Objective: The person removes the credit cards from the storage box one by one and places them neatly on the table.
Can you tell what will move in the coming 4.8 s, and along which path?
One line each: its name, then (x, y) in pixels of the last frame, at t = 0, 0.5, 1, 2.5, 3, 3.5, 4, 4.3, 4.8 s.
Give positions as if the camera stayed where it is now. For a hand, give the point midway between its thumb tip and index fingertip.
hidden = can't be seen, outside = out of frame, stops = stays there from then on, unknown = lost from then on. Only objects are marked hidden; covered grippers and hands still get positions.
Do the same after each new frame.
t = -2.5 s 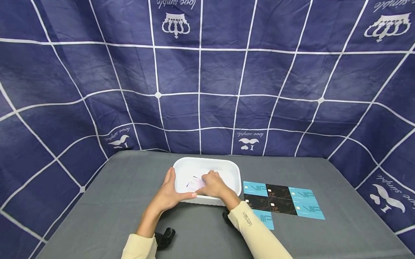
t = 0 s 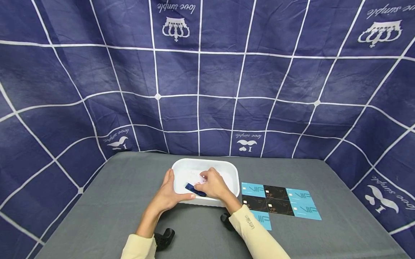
white and pink floral card: (196, 180) (197, 178) (205, 188) (265, 223) (293, 220) (291, 224) (285, 221) stops
right hand: (195, 184) (194, 180) (204, 193) (263, 229) (293, 226) (290, 230) (285, 226) stops

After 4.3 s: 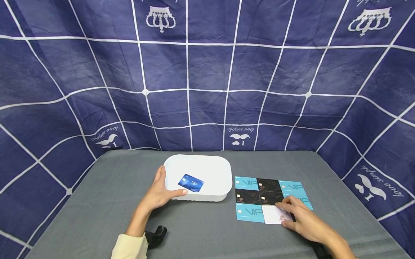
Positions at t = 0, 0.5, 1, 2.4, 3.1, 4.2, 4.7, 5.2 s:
right hand: (278, 218) (277, 218) (277, 217) (256, 199) (208, 186) (183, 179) (185, 187) (186, 185)

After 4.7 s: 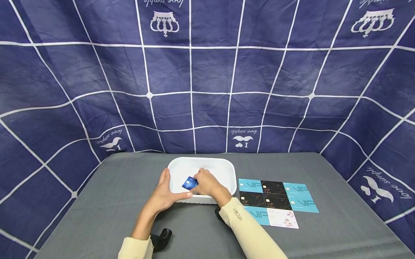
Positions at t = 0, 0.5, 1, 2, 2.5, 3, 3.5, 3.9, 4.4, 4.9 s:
dark blue VIP card: (193, 185) (193, 184) (193, 186) (192, 184) (191, 183) (191, 180) (206, 182) (213, 188) (230, 197) (251, 208)
right hand: (189, 189) (190, 187) (189, 189) (189, 187) (187, 187) (187, 183) (201, 185) (208, 191) (224, 200) (245, 213)

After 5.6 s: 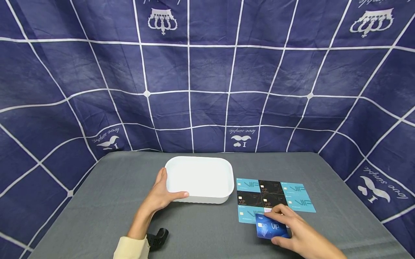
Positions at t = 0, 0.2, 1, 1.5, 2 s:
dark blue VIP card: (272, 227) (281, 227) (306, 229) (313, 226) hidden
right hand: (266, 231) (276, 231) (301, 233) (310, 230) unknown

